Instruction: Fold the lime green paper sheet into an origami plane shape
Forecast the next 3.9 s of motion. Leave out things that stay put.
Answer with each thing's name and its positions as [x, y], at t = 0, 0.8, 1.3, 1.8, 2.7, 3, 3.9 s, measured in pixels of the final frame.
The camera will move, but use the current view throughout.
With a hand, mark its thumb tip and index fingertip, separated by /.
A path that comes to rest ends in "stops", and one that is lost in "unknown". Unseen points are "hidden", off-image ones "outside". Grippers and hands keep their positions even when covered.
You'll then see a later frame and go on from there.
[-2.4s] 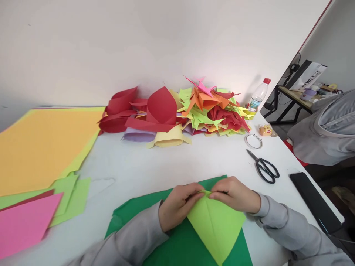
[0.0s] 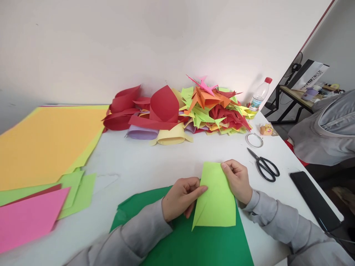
lime green folded paper sheet: [215, 197] [222, 179] [222, 178] [224, 169] [223, 171] [222, 177] [205, 167]
left hand: [210, 188]/[197, 197] [211, 191]/[201, 195] [210, 188]/[203, 185] [209, 189]/[201, 184] [208, 183]/[199, 194] [208, 185]/[198, 196] [206, 178]/[201, 179]
right hand: [223, 163]/[222, 170] [232, 152]/[230, 159] [233, 152]/[230, 158] [240, 147]/[236, 153] [237, 149]/[234, 155] [233, 151]/[231, 159] [221, 163]/[215, 172]

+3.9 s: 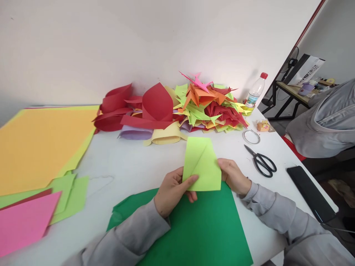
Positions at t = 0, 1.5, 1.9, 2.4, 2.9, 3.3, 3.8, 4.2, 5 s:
lime green folded paper sheet: [201, 165] [197, 161] [197, 162] [199, 167] [199, 178] [200, 187] [200, 191] [199, 186] [205, 206]
left hand: [202, 176]/[198, 178] [198, 172]/[196, 168] [199, 172]/[198, 164] [194, 171]/[198, 170] [194, 171]/[197, 172] [191, 168]/[193, 175] [186, 165]/[189, 173] [192, 168]/[193, 167] [201, 182]/[206, 169]
right hand: [217, 160]/[212, 170] [212, 170]/[213, 180] [212, 175]/[215, 188] [212, 170]/[213, 181] [211, 173]/[213, 182] [212, 178]/[216, 186] [213, 181]/[219, 188] [213, 186]/[214, 188] [210, 173]/[210, 172]

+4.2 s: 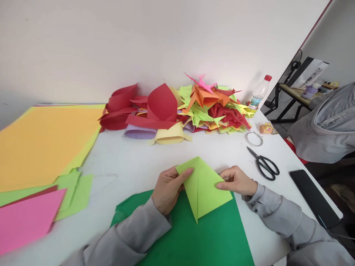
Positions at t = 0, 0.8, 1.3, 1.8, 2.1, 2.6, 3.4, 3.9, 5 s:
lime green folded paper sheet: [202, 188] [208, 208] [240, 154] [211, 164] [211, 164] [210, 168] [216, 204] [210, 204] [213, 206]
left hand: [195, 169]/[196, 168] [204, 183]/[209, 170] [193, 176]/[202, 161] [194, 171]/[196, 160] [188, 175]/[197, 168] [190, 191]/[203, 187] [198, 201]/[206, 201] [195, 187]/[204, 187] [206, 203]/[212, 190]
right hand: [216, 187]/[217, 189] [213, 175]/[213, 173] [247, 175]/[242, 177] [208, 194]/[205, 191] [209, 196]/[205, 191] [209, 199]/[207, 196] [221, 170]/[219, 159] [217, 173]/[219, 178] [219, 183]/[219, 164]

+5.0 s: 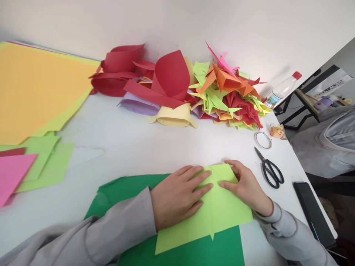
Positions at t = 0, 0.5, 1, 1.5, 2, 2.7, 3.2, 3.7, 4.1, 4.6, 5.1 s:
lime green folded paper sheet: [211, 205] [207, 213] stops
left hand: [204, 200]/[213, 187] [205, 201]/[212, 187] [202, 201]/[209, 179] [204, 202]/[210, 180] [202, 203]/[210, 179] [202, 202]/[210, 179] [200, 201]/[209, 179] [202, 203]/[209, 181] [196, 198]/[209, 186] [191, 200]/[210, 191] [191, 202]/[210, 193]
right hand: [221, 181]/[223, 161] [220, 191]/[209, 180] [218, 197]/[207, 185] [219, 198]/[209, 187] [220, 196]/[210, 188] [218, 200]/[209, 190] [218, 199]/[209, 190] [218, 199]/[209, 191] [223, 196]/[209, 191] [223, 197]/[210, 192] [219, 192]/[211, 185]

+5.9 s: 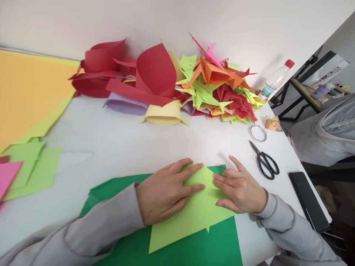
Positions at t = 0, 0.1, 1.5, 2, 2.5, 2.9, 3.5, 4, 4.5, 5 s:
lime green folded paper sheet: [199, 207] [199, 207] [186, 179] [188, 181] [190, 183] [190, 183] [189, 183] [189, 184] [186, 183] [186, 179]
left hand: [186, 193]/[205, 187] [187, 193]/[205, 187] [172, 168]/[190, 165] [175, 169]/[194, 167] [176, 170]/[195, 167] [176, 169]/[194, 167] [177, 170]/[194, 168] [181, 169]/[195, 164] [173, 154]/[184, 150] [182, 157]/[171, 151]
right hand: [216, 205]/[211, 183] [223, 211]/[215, 187] [226, 197]/[225, 187] [213, 188]/[205, 168] [201, 188]/[198, 168] [224, 180]/[220, 176] [209, 174]/[202, 162] [194, 164]/[197, 163] [195, 163]/[194, 158] [194, 166]/[193, 158]

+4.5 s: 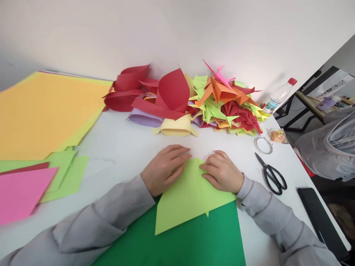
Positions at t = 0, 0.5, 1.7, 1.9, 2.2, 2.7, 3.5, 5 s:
lime green folded paper sheet: [194, 194] [194, 190] [198, 193] [202, 197] stops
left hand: [183, 165]/[192, 161] [191, 168]/[181, 162] [193, 171]/[192, 151] [191, 182]/[207, 165] [183, 184]/[205, 166] [184, 187]/[210, 176] [187, 188]/[208, 177] [188, 188]/[205, 179]
right hand: [203, 175]/[201, 169] [202, 177]/[201, 169] [202, 177]/[195, 172] [202, 178]/[199, 176] [202, 178]/[200, 175] [202, 180]/[203, 166] [205, 178]/[202, 168] [204, 177]/[200, 161]

